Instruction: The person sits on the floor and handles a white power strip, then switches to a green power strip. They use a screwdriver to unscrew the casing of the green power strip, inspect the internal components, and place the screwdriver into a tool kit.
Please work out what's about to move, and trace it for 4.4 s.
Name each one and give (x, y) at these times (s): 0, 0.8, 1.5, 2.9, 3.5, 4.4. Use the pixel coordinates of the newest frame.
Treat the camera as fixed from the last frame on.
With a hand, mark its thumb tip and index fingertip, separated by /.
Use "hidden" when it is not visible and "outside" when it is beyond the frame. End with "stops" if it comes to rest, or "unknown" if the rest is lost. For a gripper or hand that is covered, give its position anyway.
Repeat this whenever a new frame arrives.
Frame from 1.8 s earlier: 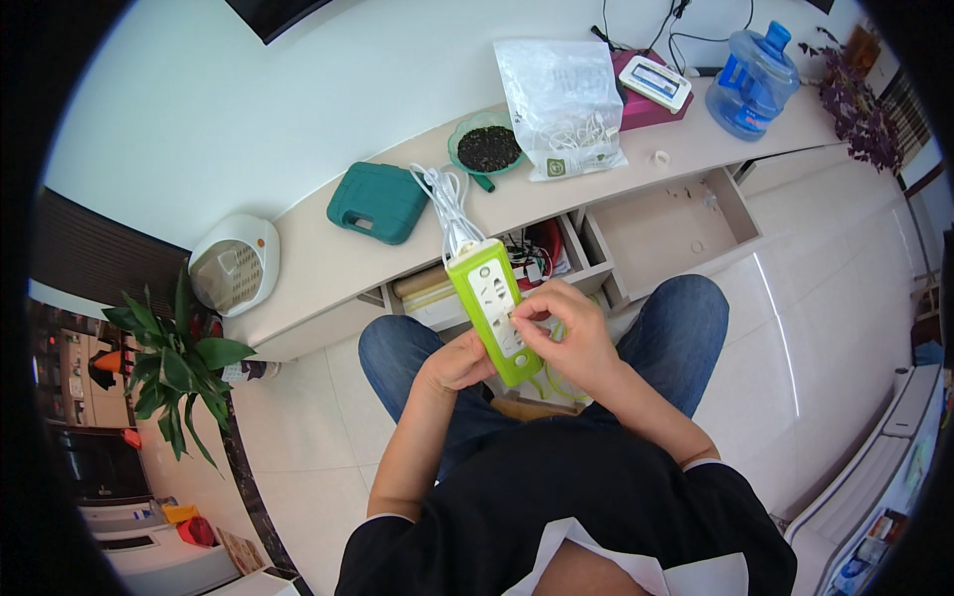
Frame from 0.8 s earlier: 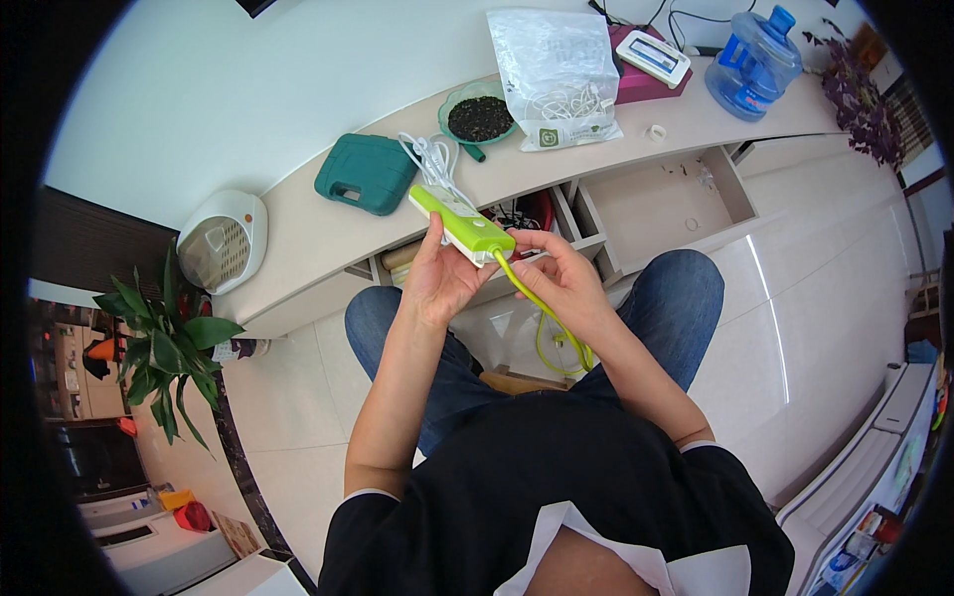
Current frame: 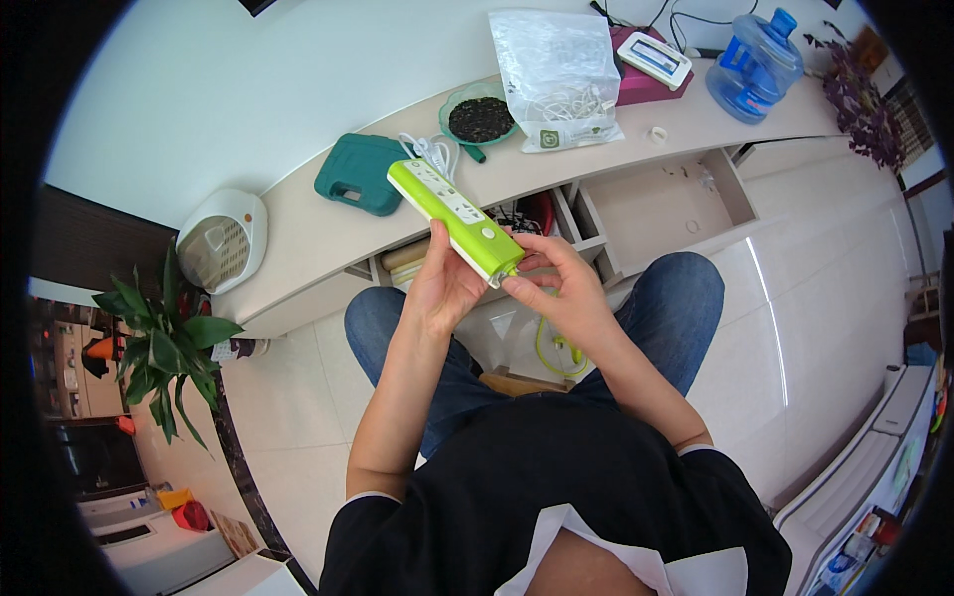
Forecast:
green and white power strip: (455, 221) (448, 210) (465, 215) (481, 219) (473, 218) (466, 224)
left hand: (431, 218)/(480, 213) (422, 239)/(480, 210) (469, 237)/(484, 221) (481, 245)/(478, 233) (467, 237)/(473, 227) (437, 227)/(485, 215)
right hand: (507, 285)/(516, 236) (488, 305)/(514, 239) (496, 294)/(507, 242) (551, 244)/(501, 258) (542, 244)/(496, 251) (505, 288)/(523, 233)

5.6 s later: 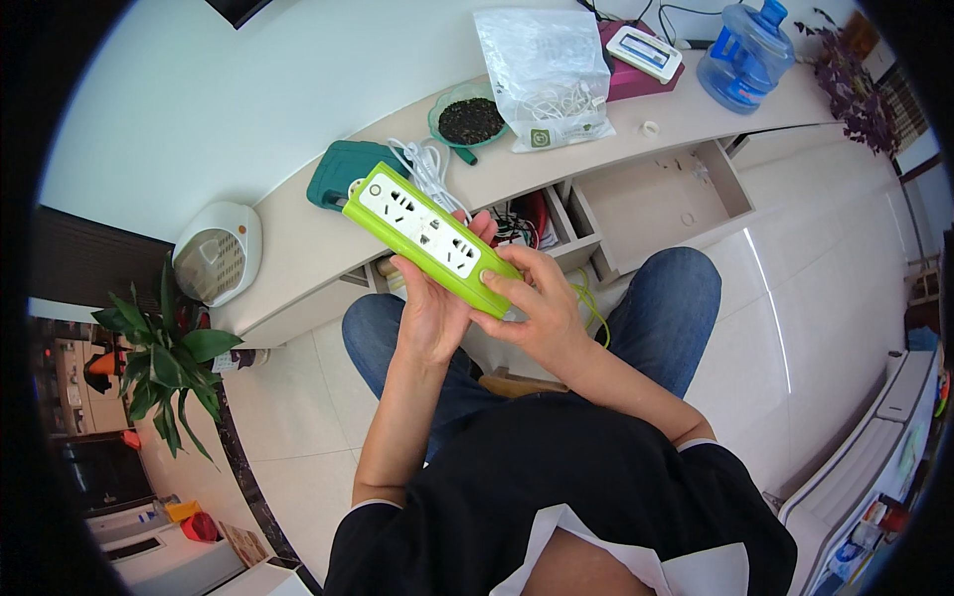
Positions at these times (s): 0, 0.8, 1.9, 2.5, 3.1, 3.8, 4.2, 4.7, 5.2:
green and white power strip: (431, 240) (439, 244) (455, 243) (454, 246) (456, 248) (456, 268) (454, 273) (471, 274) (462, 259)
left hand: (389, 255)/(459, 212) (390, 248)/(475, 220) (412, 239)/(488, 223) (409, 240)/(491, 227) (412, 244)/(489, 226) (416, 231)/(413, 203) (418, 246)/(409, 213) (448, 273)/(435, 225) (462, 274)/(436, 218)
right hand: (484, 315)/(489, 272) (479, 318)/(501, 256) (487, 291)/(485, 269) (486, 298)/(487, 271) (488, 305)/(490, 269) (486, 323)/(494, 284) (490, 329)/(496, 287) (497, 322)/(501, 279) (511, 300)/(508, 256)

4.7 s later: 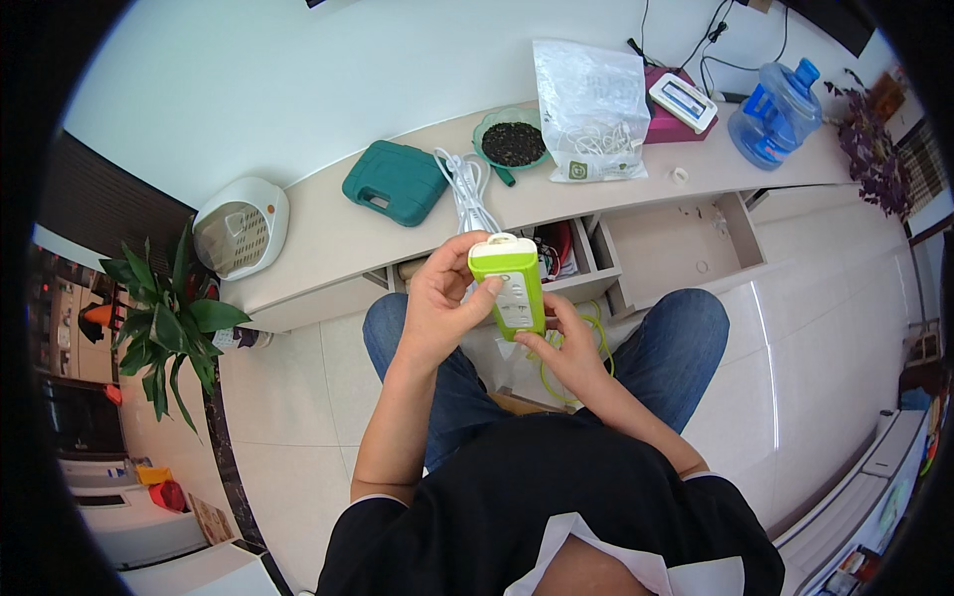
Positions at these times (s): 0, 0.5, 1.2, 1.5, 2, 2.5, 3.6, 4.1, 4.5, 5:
green and white power strip: (510, 288) (503, 272) (477, 273) (475, 268) (462, 275) (459, 281) (463, 275) (466, 277) (460, 272) (461, 269)
left hand: (496, 281)/(489, 235) (504, 285)/(483, 230) (505, 296)/(503, 247) (502, 292)/(501, 247) (470, 319)/(495, 245) (452, 329)/(500, 245) (465, 324)/(499, 240) (469, 324)/(502, 242) (454, 308)/(494, 237) (454, 303)/(495, 236)
right hand: (523, 337)/(532, 297) (541, 318)/(546, 275) (528, 333)/(536, 284) (528, 335)/(540, 283) (517, 353)/(541, 287) (511, 359)/(540, 301) (515, 343)/(540, 290) (517, 343)/(542, 292) (507, 346)/(530, 286) (504, 347)/(530, 286)

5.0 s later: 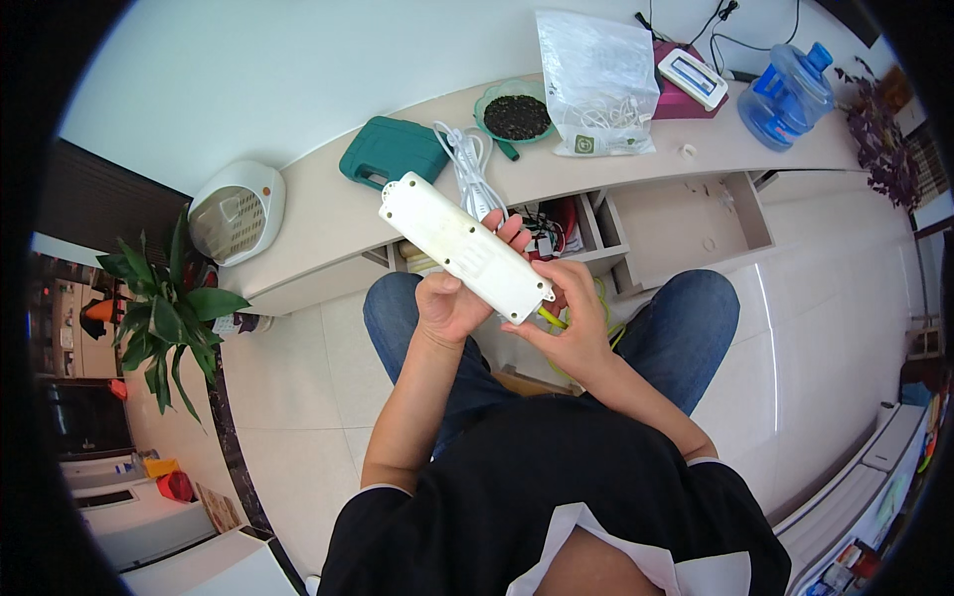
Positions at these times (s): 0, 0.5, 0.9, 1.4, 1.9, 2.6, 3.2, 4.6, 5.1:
green and white power strip: (464, 247) (463, 244) (463, 242) (480, 223) (507, 211) (500, 213) (491, 203) (507, 251) (516, 264)
left hand: (456, 284)/(499, 212) (458, 283)/(497, 208) (459, 286)/(498, 208) (481, 252)/(504, 212) (502, 251)/(517, 223) (499, 251)/(510, 223) (484, 226)/(504, 198) (480, 250)/(537, 263) (492, 254)/(545, 278)
right hand: (509, 330)/(537, 265) (513, 321)/(536, 259) (512, 321)/(537, 258) (552, 289)/(539, 263) (578, 256)/(526, 269) (568, 266)/(522, 289) (526, 289)/(533, 246) (536, 239)/(541, 227) (551, 250)/(562, 241)

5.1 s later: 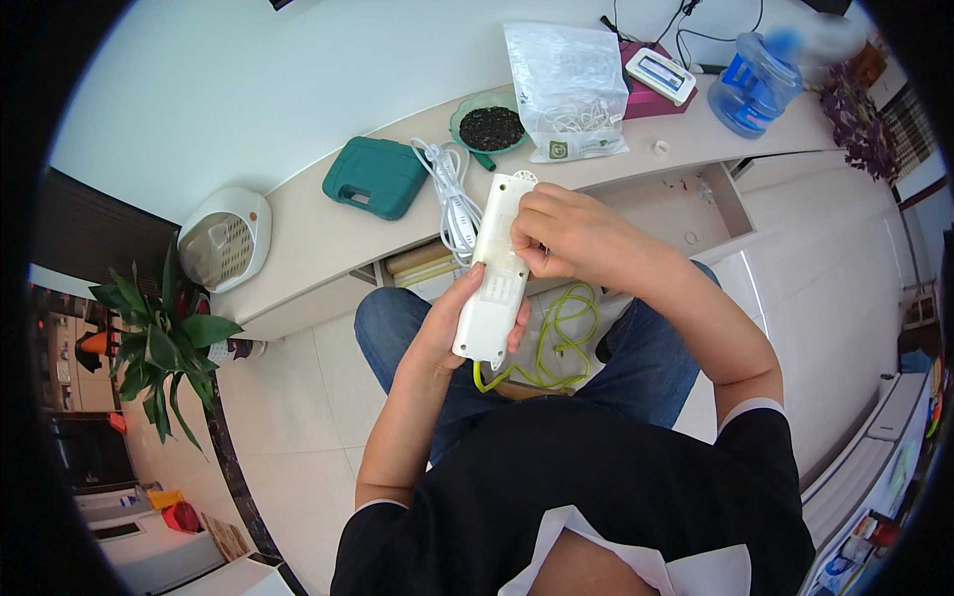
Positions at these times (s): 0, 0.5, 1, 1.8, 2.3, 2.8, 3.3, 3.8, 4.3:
green and white power strip: (496, 268) (492, 262) (498, 270) (484, 261) (574, 339) (475, 251) (483, 229) (494, 228) (499, 229)
strip of clear tape: hidden hidden hidden hidden (547, 267) (587, 205) (538, 240) (525, 251) (530, 255)
left hand: (472, 259)/(525, 280) (468, 250)/(529, 266) (469, 252)/(523, 272) (439, 251)/(522, 276) (560, 354)/(574, 367) (468, 253)/(504, 271) (505, 259)/(454, 208) (511, 265)/(459, 206) (514, 269)/(463, 210)
right hand: (528, 251)/(537, 241) (525, 246)/(521, 231) (527, 258)/(535, 247) (545, 261)/(556, 249) (536, 218)/(548, 214) (596, 181)/(589, 166) (544, 230)/(539, 220) (522, 229)/(528, 209) (523, 230)/(543, 175)

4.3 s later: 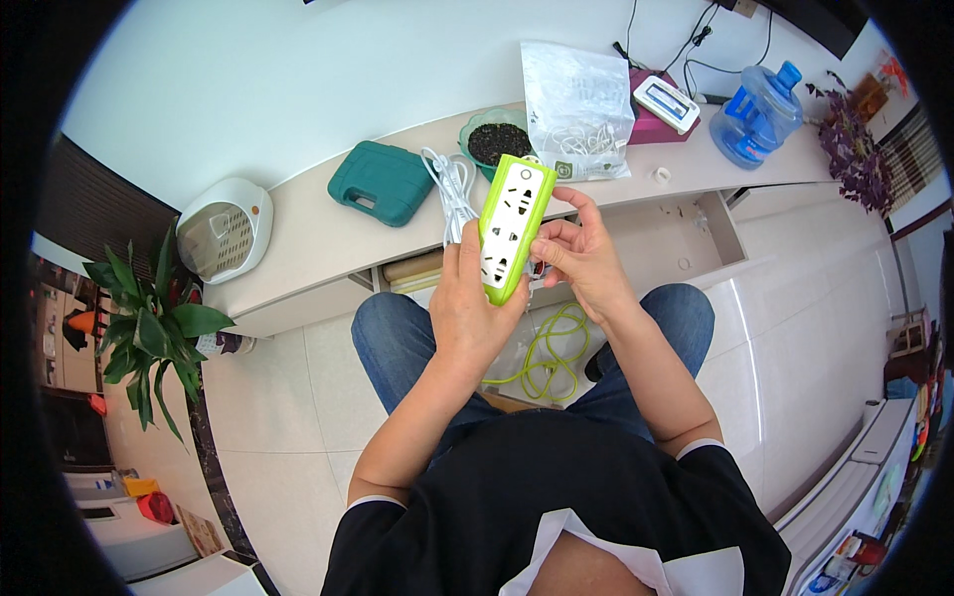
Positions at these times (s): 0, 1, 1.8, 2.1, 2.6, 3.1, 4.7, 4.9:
green and white power strip: (508, 243) (520, 239) (492, 219) (498, 228) (493, 227) (481, 224) (507, 268) (499, 246)
strip of clear tape: (537, 270) (551, 265) (538, 224) (539, 231) (536, 230) hidden (649, 274) (579, 257)
left hand: (520, 282)/(476, 221) (519, 277)/(486, 213) (521, 258)/(463, 202) (532, 260)/(489, 213) (525, 264)/(473, 210) (514, 261)/(460, 206) (517, 310)/(486, 263) (508, 282)/(469, 233)
right hand: (533, 245)/(553, 194) (523, 251)/(535, 242) (560, 232)/(562, 235) (569, 214)/(561, 213) (574, 207)/(532, 204) (573, 210)/(523, 211) (688, 226)/(701, 210) (614, 240)/(617, 215)

